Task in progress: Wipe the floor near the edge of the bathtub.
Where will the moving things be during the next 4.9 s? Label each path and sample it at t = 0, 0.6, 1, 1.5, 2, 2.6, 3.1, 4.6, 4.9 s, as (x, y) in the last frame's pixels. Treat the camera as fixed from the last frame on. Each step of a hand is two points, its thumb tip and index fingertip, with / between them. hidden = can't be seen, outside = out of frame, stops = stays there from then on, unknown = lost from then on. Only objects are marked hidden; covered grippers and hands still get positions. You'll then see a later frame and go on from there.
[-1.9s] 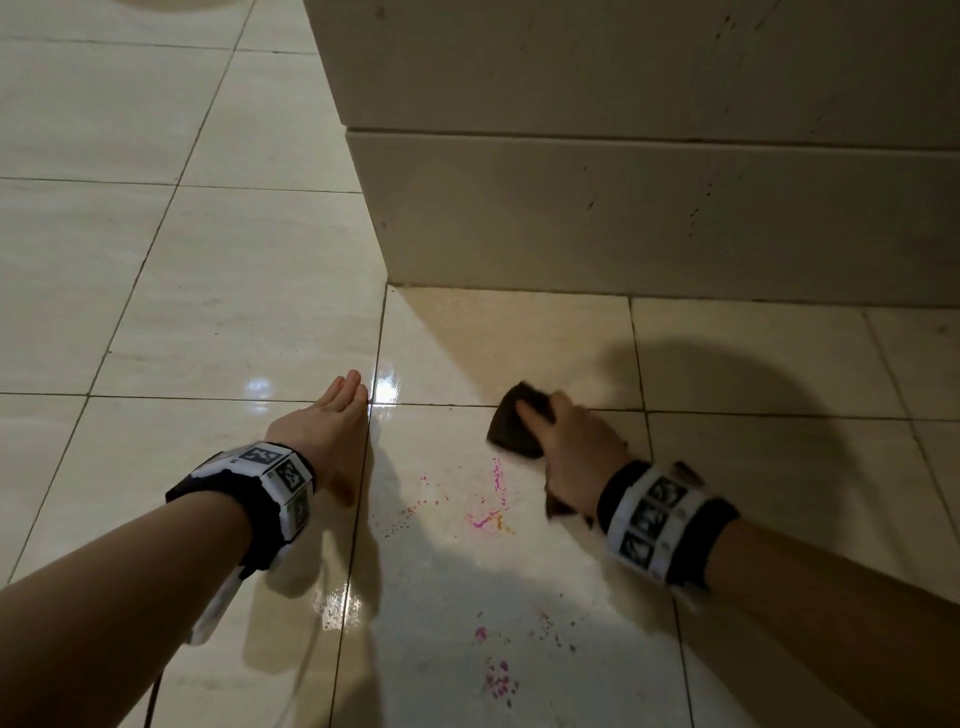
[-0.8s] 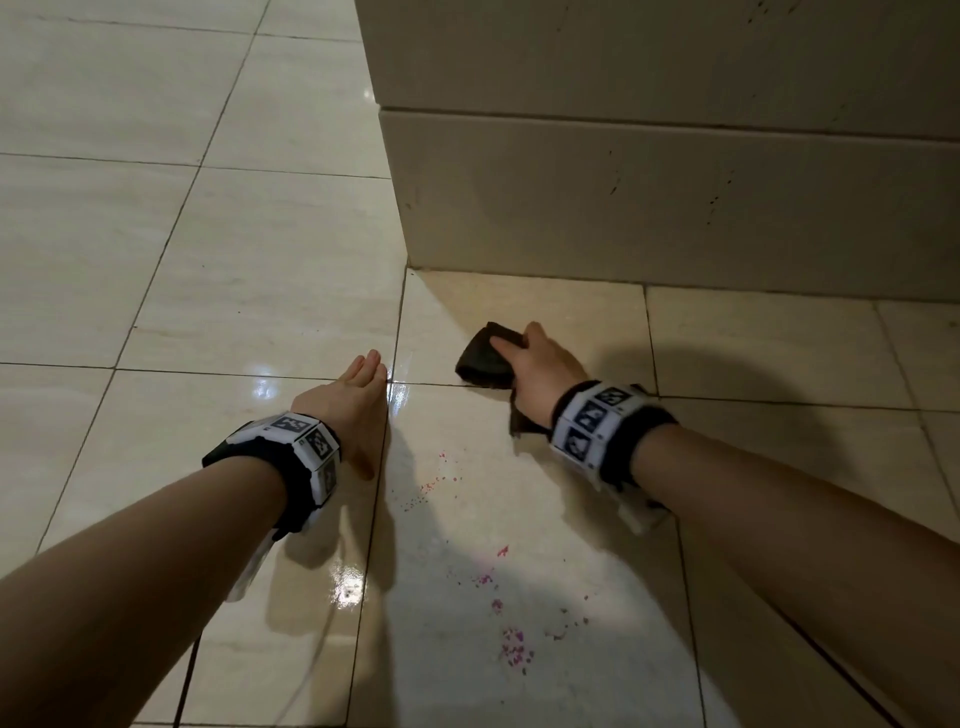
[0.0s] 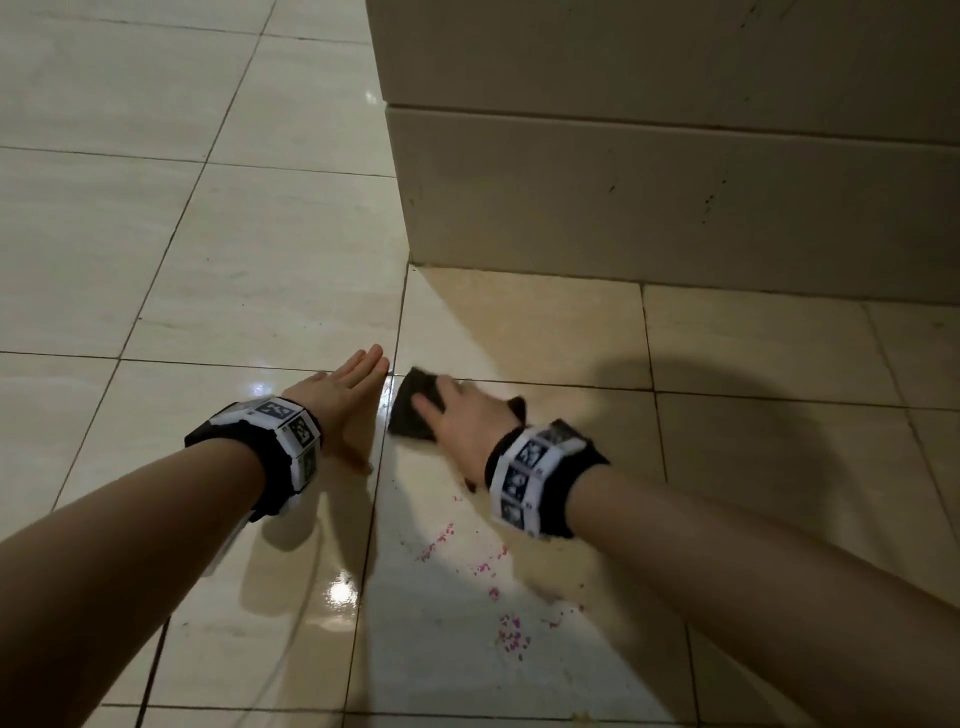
dark brown sponge: (417, 405) (456, 448) outside (536, 578) (587, 517) (696, 422) (721, 297) (607, 416) (719, 334)
left hand: (372, 477)/(383, 353) (360, 521)/(394, 382) (374, 520)/(410, 389) (440, 540)/(481, 416) (481, 533)/(519, 413) (596, 435)/(595, 332) (606, 437)/(604, 342) (562, 447)/(564, 331) (595, 456)/(584, 341)
right hand: (444, 433)/(418, 389) (483, 454)/(456, 416) outside (541, 616)/(528, 578) (600, 544)/(585, 484) (718, 434)/(695, 395) (726, 309)/(730, 300) (624, 456)/(587, 405) (727, 350)/(716, 318)

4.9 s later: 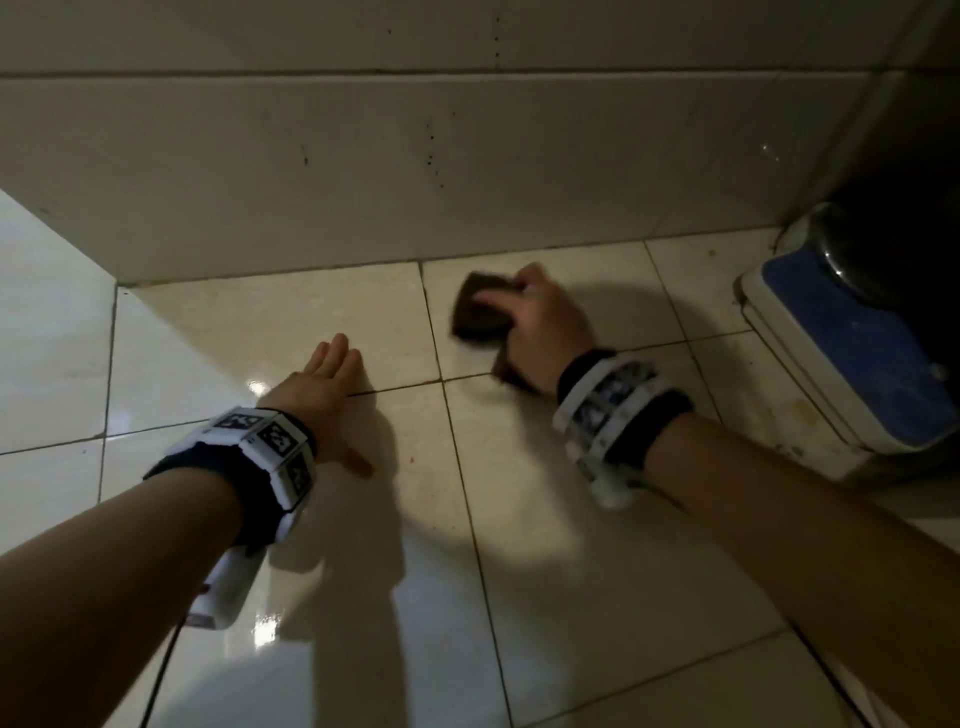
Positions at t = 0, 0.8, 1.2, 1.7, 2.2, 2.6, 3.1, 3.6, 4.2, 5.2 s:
dark brown sponge: (483, 309) (616, 242) (592, 277) (594, 264) (633, 290) (547, 305) (604, 308) (501, 347) (452, 453) (628, 400)
left hand: (376, 474)/(354, 341) (395, 472)/(372, 340) (394, 473)/(370, 342) (393, 472)/(371, 340) (393, 474)/(371, 341) (392, 472)/(371, 341) (391, 474)/(371, 340) (353, 502)/(366, 361) (348, 535)/(360, 381) (361, 547)/(359, 399)
right hand: (492, 326)/(479, 292) (640, 248)/(648, 224) (601, 263)/(618, 228) (599, 259)/(613, 236) (620, 275)/(650, 223) (545, 302)/(543, 290) (599, 310)/(603, 280) (512, 365)/(486, 325) (476, 475)/(440, 445) (631, 421)/(618, 376)

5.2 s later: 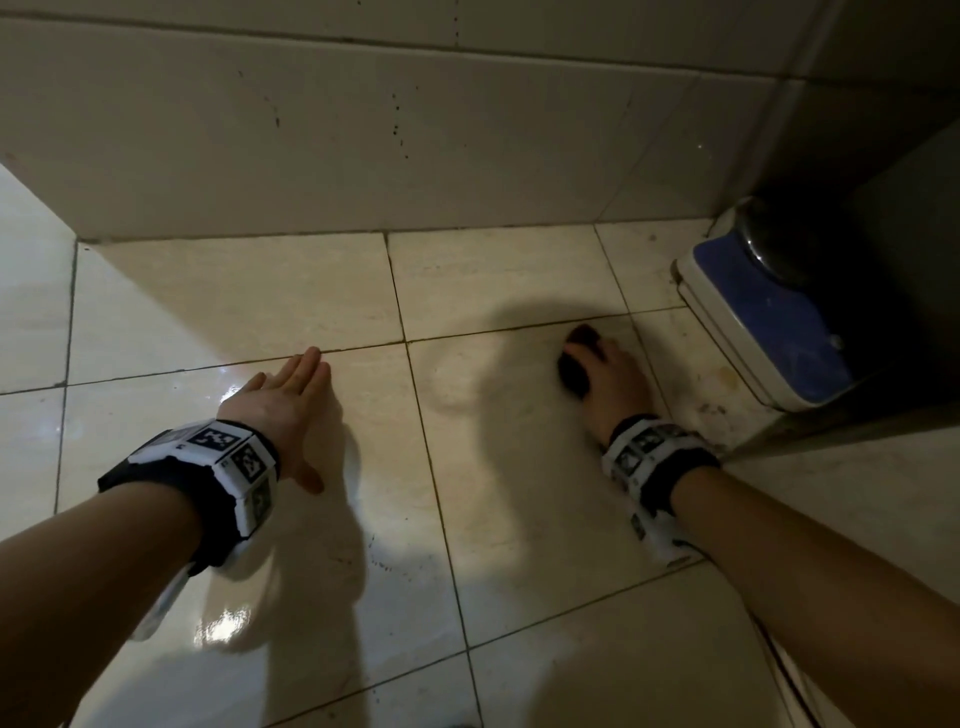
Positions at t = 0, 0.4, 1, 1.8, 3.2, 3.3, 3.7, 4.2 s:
dark brown sponge: (576, 362) (451, 459) (436, 463) (489, 501) (359, 436) (359, 440) (348, 587) (341, 586)
left hand: (327, 491)/(325, 356) (327, 503)/(333, 376) (290, 520)/(320, 387) (248, 526)/(301, 403) (193, 561)/(247, 441) (203, 560)/(251, 437) (187, 567)/(241, 444) outside/(252, 581)
right hand: (578, 380)/(568, 341) (472, 485)/(438, 438) (438, 493)/(422, 446) (489, 530)/(476, 468) (384, 467)/(353, 410) (397, 469)/(352, 417) (378, 605)/(329, 568) (376, 606)/(328, 571)

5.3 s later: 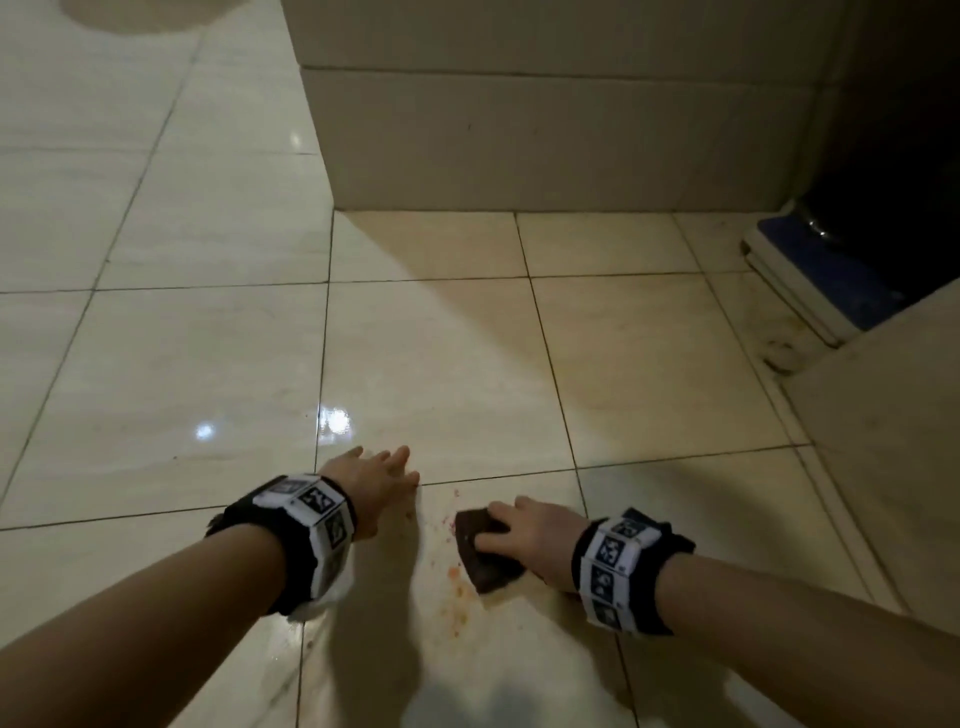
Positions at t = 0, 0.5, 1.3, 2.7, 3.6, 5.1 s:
dark brown sponge: (485, 549) (471, 406) (367, 538) (315, 718) outside (513, 707)
left hand: (377, 523)/(424, 469) (336, 546)/(348, 460) (262, 568)/(313, 493) (244, 638)/(285, 523) (306, 630)/(352, 527) (444, 533)/(468, 516)
right hand: (514, 559)/(472, 533) (498, 440)/(471, 397) (405, 548)/(353, 522) (364, 716)/(295, 716) outside outside/(497, 670)

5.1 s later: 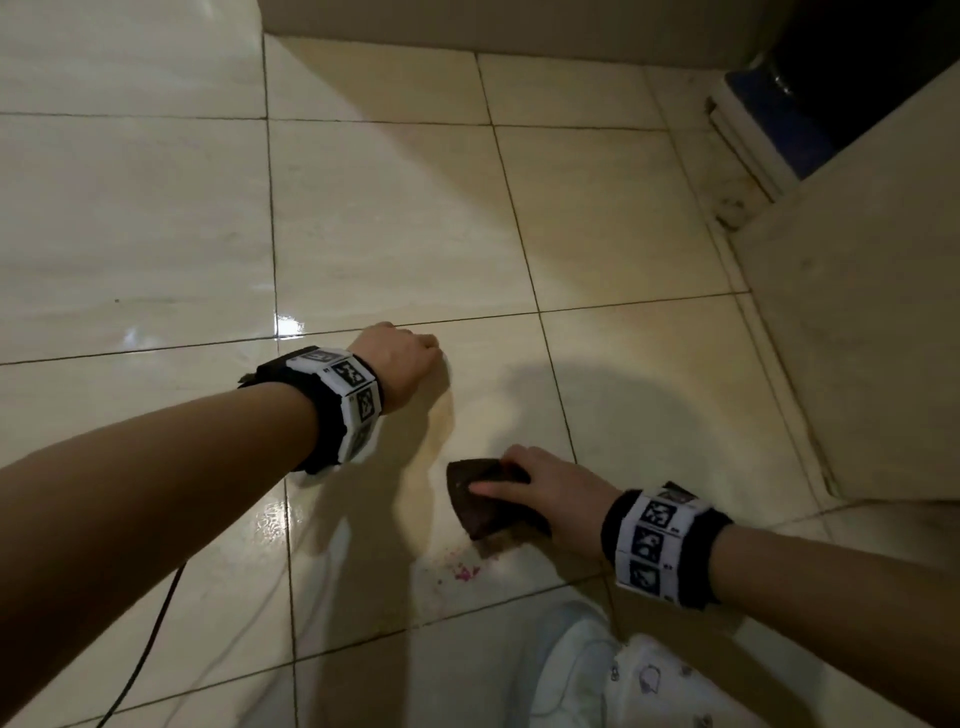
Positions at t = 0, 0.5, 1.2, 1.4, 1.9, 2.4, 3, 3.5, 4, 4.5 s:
dark brown sponge: (485, 498) (533, 471) (590, 301) (530, 381) (687, 253) (503, 456) (695, 304) (551, 454) (765, 436) (459, 471)
left hand: (417, 362)/(439, 351) (457, 363)/(483, 338) (493, 404)/(497, 324) (494, 405)/(488, 311) (497, 403)/(474, 306) (452, 407)/(470, 310) (446, 424)/(469, 310) (445, 425)/(470, 312) (445, 425)/(472, 312) (408, 421)/(443, 344)
right hand: (523, 514)/(470, 473) (559, 517)/(520, 456) (604, 334)/(590, 286) (558, 403)/(517, 358) (687, 281)/(700, 243) (537, 486)/(483, 438) (694, 321)/(703, 296) (546, 466)/(546, 451) (757, 475)/(775, 417) (486, 547)/(463, 449)

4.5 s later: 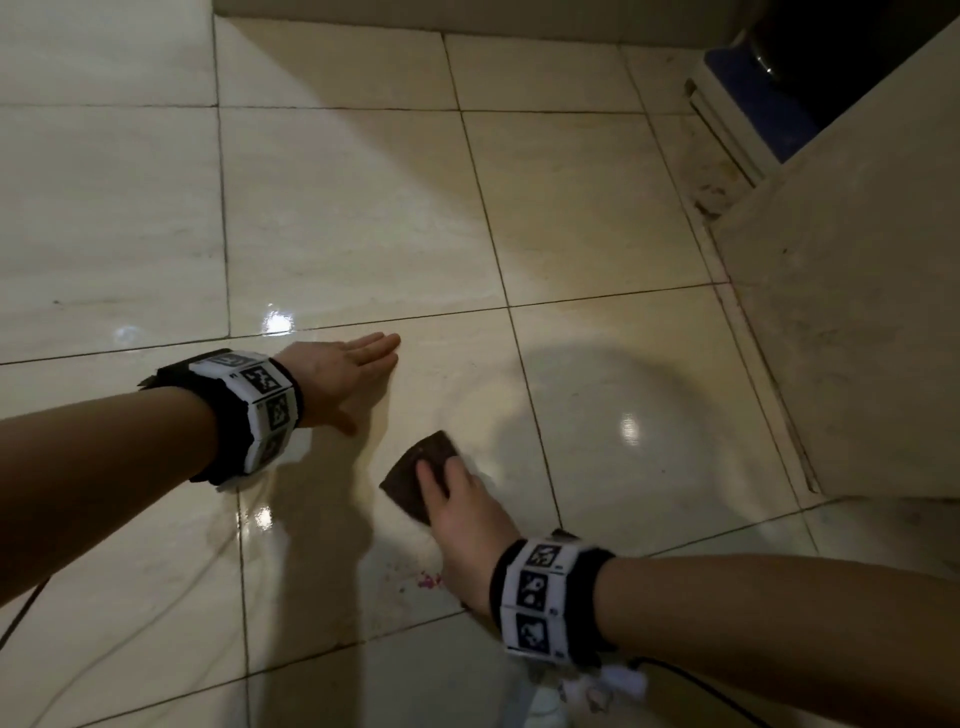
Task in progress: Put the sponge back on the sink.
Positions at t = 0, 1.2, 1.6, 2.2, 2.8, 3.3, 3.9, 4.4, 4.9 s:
dark brown sponge: (418, 476) (257, 403) outside hidden hidden hidden outside outside outside
left hand: (366, 424)/(403, 342) (190, 376)/(214, 328) outside unknown
right hand: (446, 554)/(424, 452) (310, 397)/(240, 377) outside unknown

